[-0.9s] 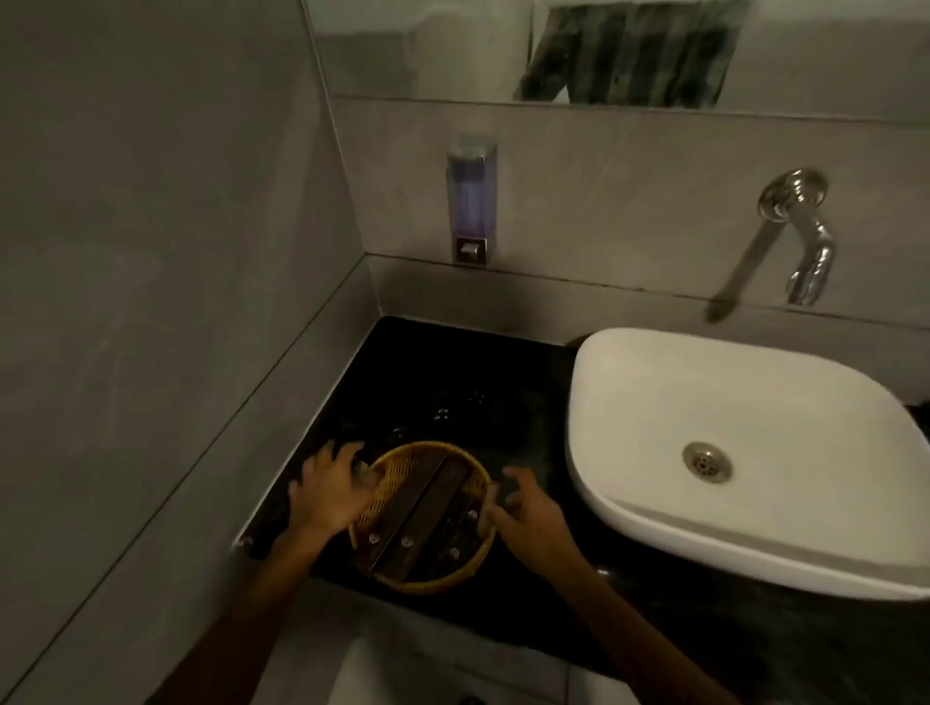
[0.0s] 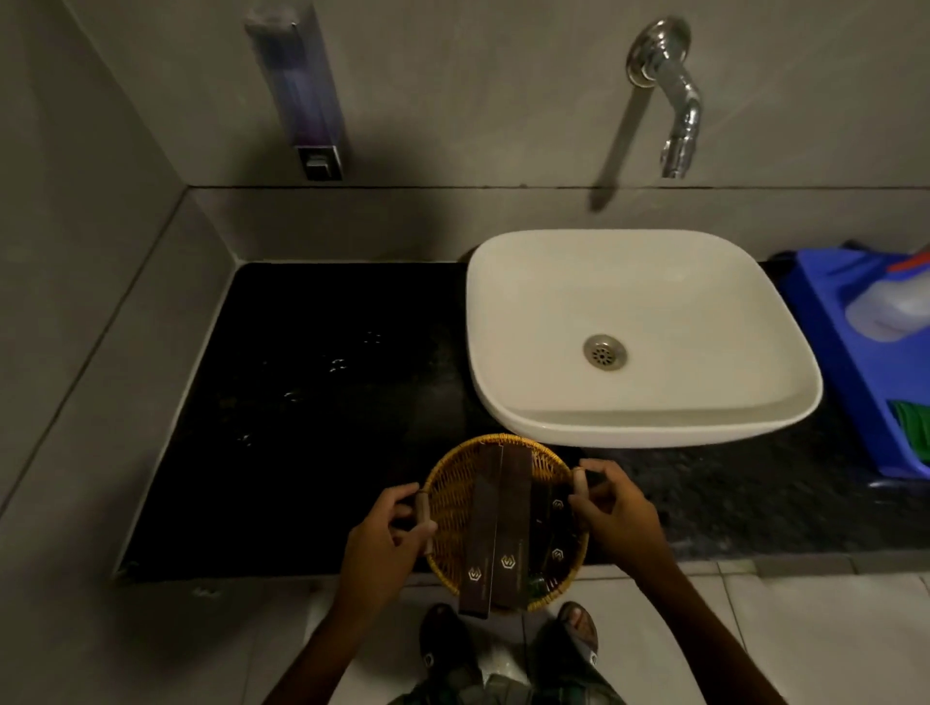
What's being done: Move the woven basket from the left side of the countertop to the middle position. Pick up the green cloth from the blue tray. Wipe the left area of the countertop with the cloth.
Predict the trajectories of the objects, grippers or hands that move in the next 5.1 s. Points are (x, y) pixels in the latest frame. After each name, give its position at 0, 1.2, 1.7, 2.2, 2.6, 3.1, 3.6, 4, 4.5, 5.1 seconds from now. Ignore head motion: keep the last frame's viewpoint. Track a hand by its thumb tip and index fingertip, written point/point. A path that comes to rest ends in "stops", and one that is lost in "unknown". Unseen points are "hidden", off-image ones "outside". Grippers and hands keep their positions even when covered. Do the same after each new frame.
round woven basket with toiletries: (503, 523) (482, 497) stops
folded green cloth: (913, 430) outside outside (723, 317) (270, 466) (224, 485) (319, 344) (251, 350) (336, 339) (292, 380)
left hand: (433, 526)/(416, 487) outside outside (661, 326)/(642, 313) (258, 474)/(238, 466) (291, 463)/(232, 458) (364, 360)/(343, 338) (275, 348)/(252, 338) (371, 355)/(360, 327) (239, 406)/(231, 377)
right hand: (570, 496)/(575, 469) outside outside (705, 326)/(688, 279) (294, 460)/(300, 423) (415, 362)/(441, 342) (423, 364)/(443, 345) (426, 360)/(443, 343) (424, 351)/(439, 346) (296, 407)/(287, 369)

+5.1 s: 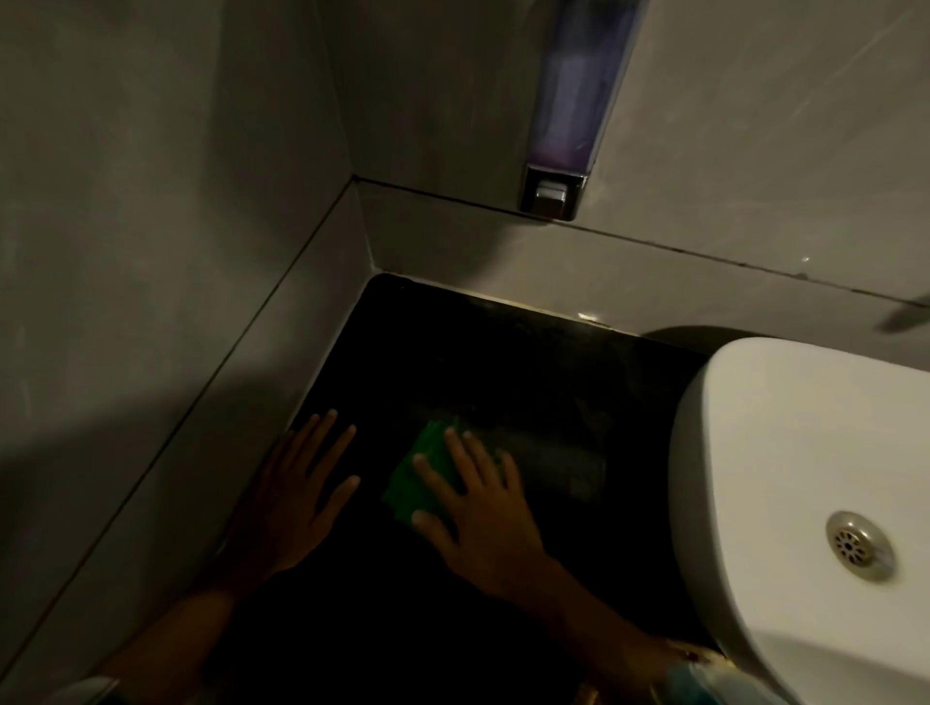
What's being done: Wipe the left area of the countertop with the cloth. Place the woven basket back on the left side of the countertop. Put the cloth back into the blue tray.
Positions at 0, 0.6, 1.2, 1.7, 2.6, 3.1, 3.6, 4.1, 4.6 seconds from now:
round woven basket with toiletries: (661, 689) (661, 689) (661, 689) (661, 689) outside (458, 584) (431, 550) stops
folded green cloth: (433, 477) (566, 478) (569, 460) (487, 395) (548, 434) (548, 434) (507, 377) (575, 434) outside
left hand: (350, 474)/(346, 425) (352, 477)/(349, 427) (348, 473)/(347, 426) (347, 472)/(347, 425) outside/(605, 695) (415, 558)/(382, 498) (446, 466)/(420, 395) (558, 485)/(529, 407) outside
right hand: (424, 506)/(422, 447) (530, 490)/(580, 457) (536, 480)/(569, 435) (477, 433)/(482, 389) outside (568, 647)/(583, 570) (535, 381)/(560, 362) (597, 423)/(598, 402) outside

